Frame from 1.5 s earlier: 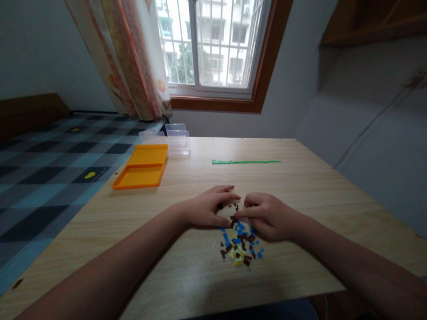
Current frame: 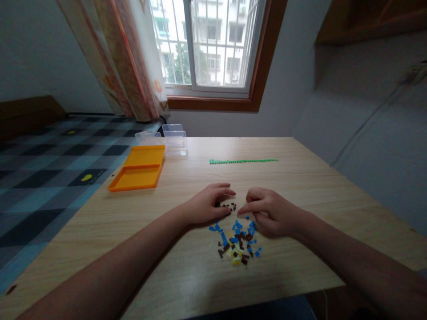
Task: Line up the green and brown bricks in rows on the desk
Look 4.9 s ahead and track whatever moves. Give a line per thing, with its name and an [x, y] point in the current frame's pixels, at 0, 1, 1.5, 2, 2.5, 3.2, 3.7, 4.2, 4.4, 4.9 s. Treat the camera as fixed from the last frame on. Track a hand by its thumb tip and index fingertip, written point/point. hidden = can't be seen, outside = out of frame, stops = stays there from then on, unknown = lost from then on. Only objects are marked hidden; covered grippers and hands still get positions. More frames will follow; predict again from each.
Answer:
left hand: [229, 212]/[235, 195] [236, 223]/[240, 200] [232, 212]/[238, 195] [229, 220]/[238, 196] [231, 230]/[240, 201] [229, 229]/[240, 200] [234, 237]/[243, 202] [233, 210]/[239, 195] stops
right hand: [257, 215]/[238, 216] [263, 228]/[242, 233] [258, 230]/[238, 234] [265, 227]/[245, 235] [266, 229]/[250, 238] [261, 230]/[241, 234] [258, 229]/[240, 232] [238, 244]/[230, 240] [236, 243]/[231, 241] [237, 239]/[234, 241]

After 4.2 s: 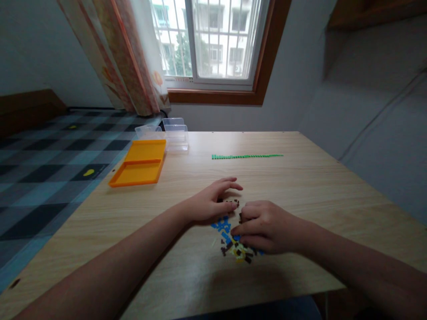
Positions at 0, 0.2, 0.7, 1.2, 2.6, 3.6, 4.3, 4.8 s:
left hand: [236, 207]/[242, 191] [236, 207]/[242, 191] [236, 208]/[242, 191] [235, 205]/[242, 191] [238, 230]/[248, 200] [221, 189]/[230, 187] stops
right hand: [241, 241]/[232, 237] [239, 241]/[233, 238] [240, 237]/[237, 239] [244, 233]/[242, 237] [263, 219]/[251, 218] [257, 233]/[250, 233] [255, 239]/[250, 240] [251, 212]/[246, 212]

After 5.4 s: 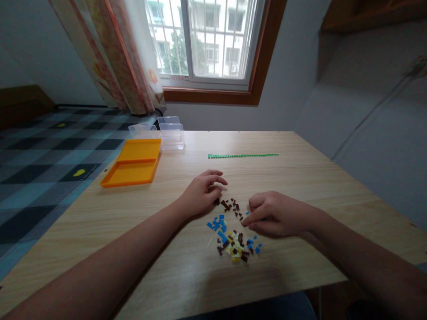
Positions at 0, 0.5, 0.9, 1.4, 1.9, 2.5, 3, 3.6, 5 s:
right hand: [255, 227]/[244, 230] [248, 236]/[236, 237] [247, 218]/[237, 217] [253, 235]/[243, 239] [253, 235]/[242, 238] [250, 243]/[240, 243] [246, 238]/[240, 239] [244, 208]/[240, 210] [261, 250]/[252, 251]

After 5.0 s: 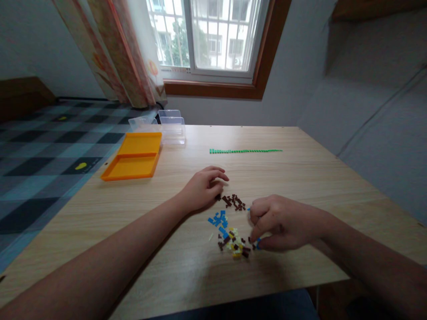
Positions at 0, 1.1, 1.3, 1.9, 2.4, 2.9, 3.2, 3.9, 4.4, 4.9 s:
bunch of brown bricks: [246, 252] [246, 252] [246, 252] [246, 252] [246, 254] [248, 253] [250, 240] [246, 197] [246, 197] hidden
right hand: [262, 246]/[253, 247] [250, 245]/[247, 248] [251, 242]/[247, 246] [254, 244]/[248, 246] [246, 269]/[259, 252] [252, 258]/[259, 255] [252, 245]/[255, 244] [243, 234]/[232, 233] [246, 233]/[235, 235] [243, 227]/[235, 229]

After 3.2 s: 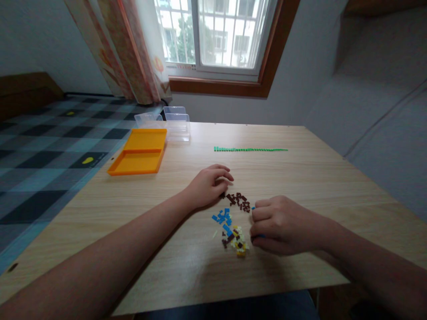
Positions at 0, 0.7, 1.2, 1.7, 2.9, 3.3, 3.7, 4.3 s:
bunch of thin brown bricks: [225, 243] [225, 243] [225, 243] [225, 243] [225, 243] [225, 243] [225, 243] [221, 252]
long brown brick: [230, 238] [230, 238] [230, 238] [230, 238] hidden hidden [228, 242] [225, 249]
bunch of brown bricks: [254, 238] [250, 195] [250, 195] hidden hidden hidden hidden hidden
left hand: [224, 183]/[233, 184] [224, 184]/[234, 182] [224, 183]/[233, 183] [224, 183]/[233, 183] [224, 225]/[241, 186] [227, 239]/[248, 193] [223, 248]/[248, 197] [211, 252]/[244, 202]
right hand: [256, 243]/[259, 242] [248, 232]/[236, 230] [250, 232]/[238, 233] [247, 225]/[239, 226] [244, 253]/[233, 243] [244, 258]/[231, 245] [244, 260]/[230, 248] [246, 275]/[225, 256]

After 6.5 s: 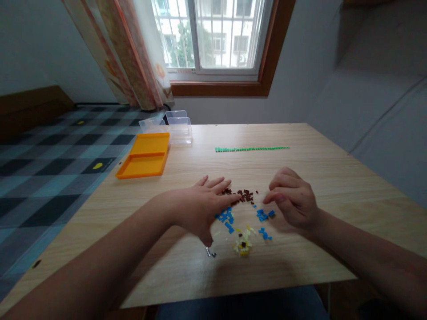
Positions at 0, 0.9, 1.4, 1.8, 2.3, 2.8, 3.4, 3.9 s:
small brown brick: [240, 235] [240, 235] [240, 235] [240, 235] [240, 235] [240, 235] [240, 236] [243, 219]
bunch of thin brown bricks: [211, 252] [211, 252] [212, 255] [209, 241] [201, 215] [216, 193] [219, 195] [219, 195]
long brown brick: [207, 243] [210, 208] hidden hidden hidden hidden hidden hidden
left hand: [208, 250]/[242, 197] [212, 221]/[212, 219] [204, 263]/[219, 269] [201, 248]/[210, 257] [194, 221]/[201, 226] [214, 197]/[219, 196] [216, 196]/[206, 192] [215, 196]/[204, 191]
right hand: [277, 196]/[266, 207] [270, 196]/[266, 205] [270, 195]/[266, 207] [272, 194]/[268, 207] [270, 196]/[267, 210] [269, 197]/[266, 210] [252, 239]/[243, 242] [250, 219]/[243, 221]

